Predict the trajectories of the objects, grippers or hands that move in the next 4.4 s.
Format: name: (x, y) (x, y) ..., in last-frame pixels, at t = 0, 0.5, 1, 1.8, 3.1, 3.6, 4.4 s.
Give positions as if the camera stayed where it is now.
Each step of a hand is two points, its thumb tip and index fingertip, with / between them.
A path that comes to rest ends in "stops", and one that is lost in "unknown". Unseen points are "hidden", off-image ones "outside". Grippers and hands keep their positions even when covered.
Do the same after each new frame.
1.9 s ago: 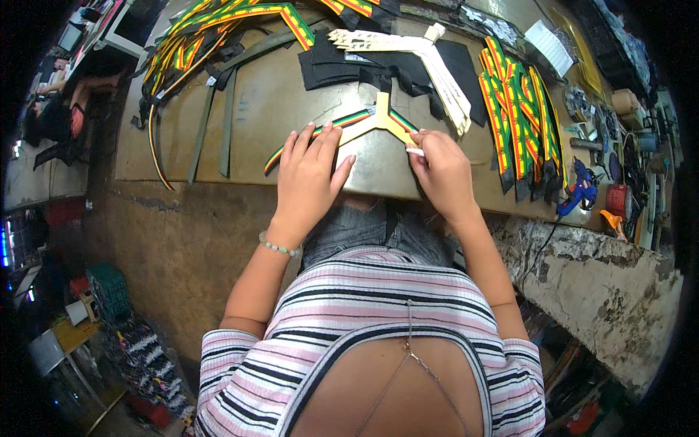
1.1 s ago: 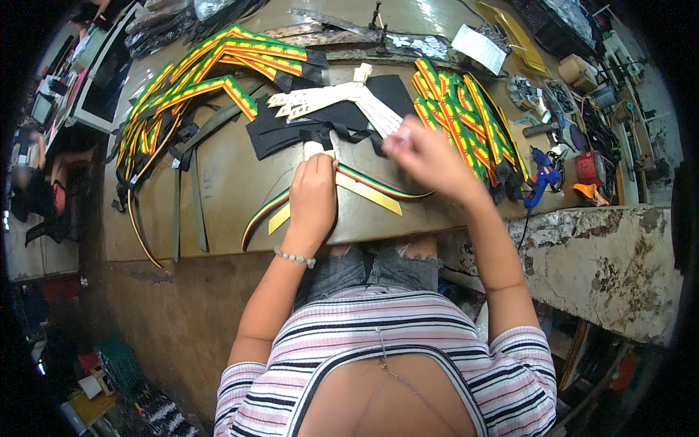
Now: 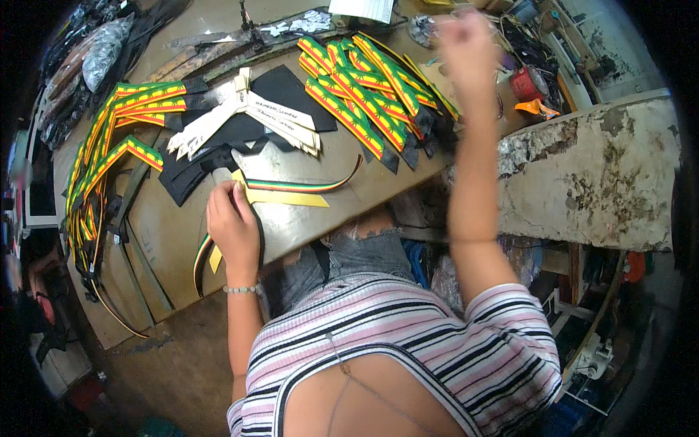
white marking pencil: hidden hidden hidden (316, 192) (514, 67) (290, 201) (271, 203)
black-handled scissors: (495, 90) (499, 91) (331, 168) (298, 192) (498, 68) (486, 111) (486, 111)
left hand: (238, 187)/(235, 187) (237, 183)/(234, 185) (242, 182)/(235, 182) (243, 181)/(235, 180) (184, 223)/(182, 225) (230, 230)/(222, 213) (236, 226)/(232, 212)
right hand: (437, 41)/(445, 35) (492, 81)/(497, 89) (352, 200)/(370, 163) (320, 219)/(325, 188) (491, 76)/(509, 77) (301, 186)/(301, 171) (282, 202)/(276, 193)

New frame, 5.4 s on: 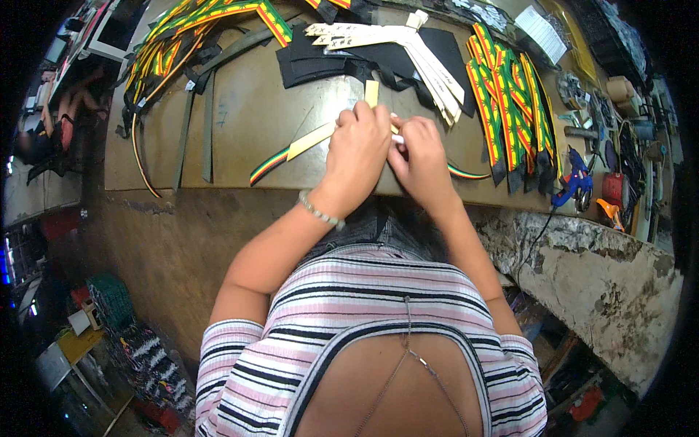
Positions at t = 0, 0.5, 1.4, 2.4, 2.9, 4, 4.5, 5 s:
white marking pencil: (398, 139) (447, 162) hidden hidden hidden (492, 138) (444, 153) (431, 162)
yellow and cream Y-shaped template: (371, 109) (364, 108) (371, 109) (368, 109) (372, 107) (480, 90) (414, 116) (390, 141)
narrow red-yellow-green striped strap: (371, 109) (368, 107) (368, 107) (368, 107) (368, 107) (325, 77) (118, 119) (126, 114)
olive Y-shaped sandal strap: (194, 83) (194, 83) (194, 83) (194, 83) (194, 83) (194, 83) (194, 83) (133, 57)
left hand: (368, 135)/(365, 124) (414, 152)/(369, 110) (417, 163)/(378, 102) (384, 158)/(356, 119) (356, 178)/(329, 142) (279, 103)/(285, 76) (160, 98)/(145, 92) (132, 72)/(123, 59)
right hand: (391, 144)/(394, 126) (442, 162)/(444, 159) (385, 91)/(370, 79) (382, 102)/(372, 94) (306, 148)/(307, 139) (474, 139)/(473, 136) (432, 152)/(441, 156) (420, 164)/(427, 159)

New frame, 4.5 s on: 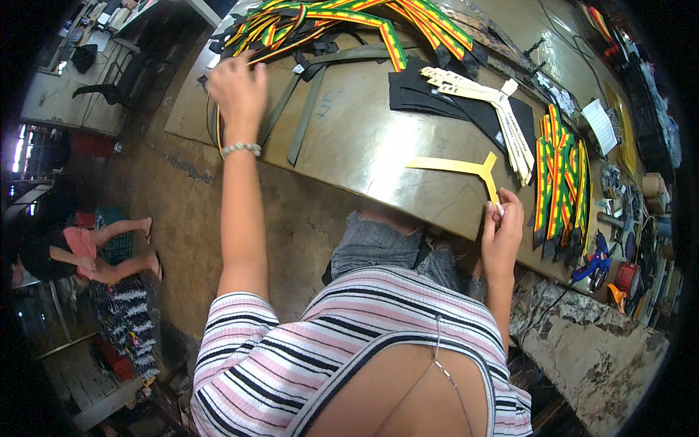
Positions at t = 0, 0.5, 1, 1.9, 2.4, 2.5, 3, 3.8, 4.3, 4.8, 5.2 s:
white marking pencil: (500, 210) (488, 214) (464, 237) (465, 201) (521, 211) (504, 215) (499, 222) (460, 135) (454, 127) (448, 139) (471, 156)
yellow and cream Y-shaped template: (485, 170) (460, 186) (438, 211) (451, 158) (447, 158) (445, 157) (445, 156) (451, 158) stops
olive Y-shaped sandal strap: (301, 69) (268, 15) (454, 152) stops
left hand: (261, 68)/(247, 55) (260, 29)/(252, 12) (430, 161)/(444, 149) (409, 177)/(421, 163) (455, 180)/(447, 149) (463, 188)/(445, 149) (475, 206)/(443, 150) (475, 211)/(452, 149) (474, 205)/(451, 152) (430, 205)/(418, 168) (434, 212)/(429, 175)
right hand: (490, 206)/(497, 211) (479, 213)/(486, 210) (464, 240)/(468, 229) (463, 193)/(471, 186) (508, 202)/(509, 201) (499, 213)/(502, 207) (494, 220)/(498, 216) (467, 140)/(461, 129) (465, 139)/(461, 125) (455, 144)/(451, 133) (390, 167)/(393, 161)

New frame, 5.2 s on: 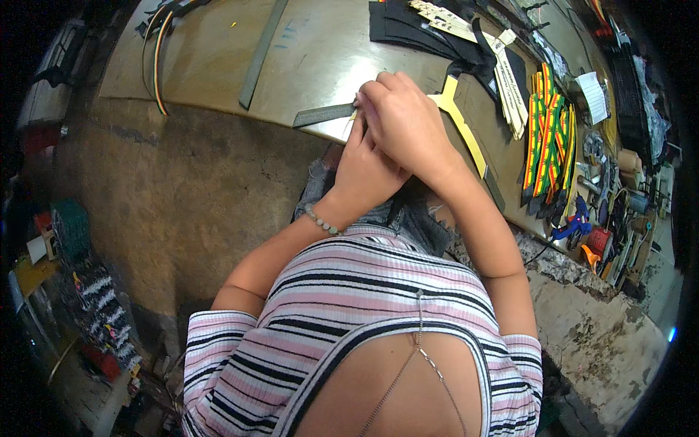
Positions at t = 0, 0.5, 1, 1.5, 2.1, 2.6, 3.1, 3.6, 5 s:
white marking pencil: (461, 101) (487, 127) (508, 151) (484, 151) (451, 141) (420, 184) (428, 127) (431, 137) (493, 107)
yellow and cream Y-shaped template: (446, 102) (447, 100) (489, 112) (478, 125) (456, 119) (420, 151) (429, 95) (428, 96) (421, 96)
olive Y-shaped sandal strap: (446, 99) (446, 99) (453, 91) outside hidden hidden hidden hidden hidden
olive Y-shaped sandal strap: outside outside outside outside outside (445, 92) (430, 93) (429, 95) (435, 94)
left hand: (418, 161)/(413, 119) (413, 155)/(409, 116) (422, 104)/(419, 89) outside outside (428, 86)/(442, 71) (398, 110)/(406, 95) (416, 113)/(410, 106) (454, 159)/(426, 96)
right hand: (368, 107)/(372, 101) (388, 113)/(387, 105) (499, 151)/(502, 144) (476, 152)/(485, 164) (462, 136)/(464, 126) (428, 174)/(436, 169) (436, 122)/(441, 116) (437, 134)/(443, 127) (499, 117)/(499, 108)

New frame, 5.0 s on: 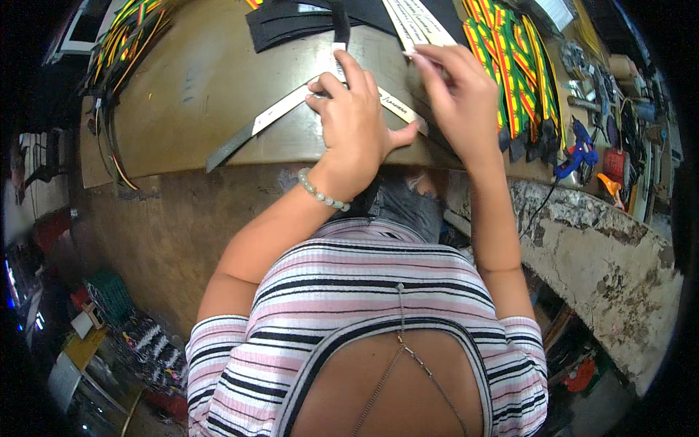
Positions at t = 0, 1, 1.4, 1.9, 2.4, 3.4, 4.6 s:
white marking pencil: (412, 56) (352, 45) (329, 43) (333, 52) (396, 73) (486, 122) (419, 35)
yellow and cream Y-shaped template: (342, 76) (349, 71) (349, 68) (341, 71) (347, 70) (478, 77) outside
olive Y-shaped sandal strap: (342, 76) (342, 76) (342, 76) (342, 76) (342, 76) outside (93, 100)
left hand: (405, 126)/(348, 74) (406, 126)/(353, 74) (400, 122)/(352, 71) (353, 142)/(317, 101) (362, 150)/(333, 105) (214, 48)/(203, 35) unknown
right hand: (422, 65)/(420, 53) (372, 48)/(352, 36) (332, 44)/(350, 44) (333, 51)/(342, 49) (275, 124)/(270, 116) (473, 107)/(469, 113) (431, 41)/(423, 9)

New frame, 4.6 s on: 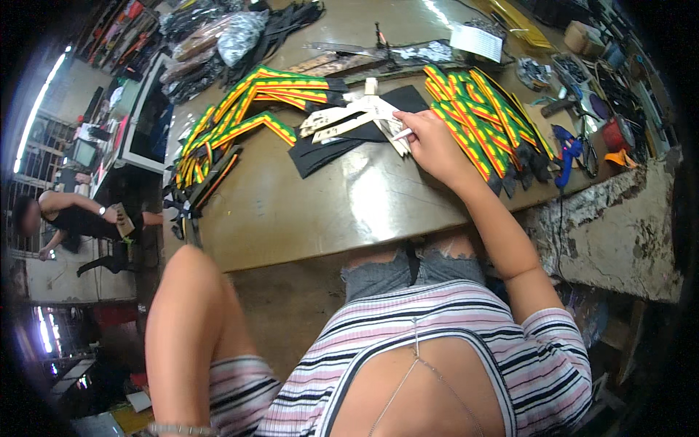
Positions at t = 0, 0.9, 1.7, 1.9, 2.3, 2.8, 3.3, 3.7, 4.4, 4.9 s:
white marking pencil: (402, 134) (382, 136) (379, 90) (514, 56) (628, 62) (611, 78) (560, 119) (438, 201) (462, 211) (442, 103)
stack of cream Y-shaped templates: (370, 102) (370, 106) (356, 82) (463, 13) (608, 53) (608, 102) (608, 102) hidden hidden hidden
yellow plastic pouch of templates: (516, 22) (516, 22) (516, 22) (516, 22) (516, 22) (507, 12) outside (548, 146) (386, 202) (383, 192)
right hand: (412, 135)/(396, 114) (392, 137)/(386, 129) (386, 99)/(397, 88) (483, 39)/(491, 35) (612, 53)/(617, 59) (531, 25)/(534, 19) (581, 26)/(586, 28) (440, 180)/(451, 170) (446, 200)/(460, 195) (425, 124)/(442, 110)

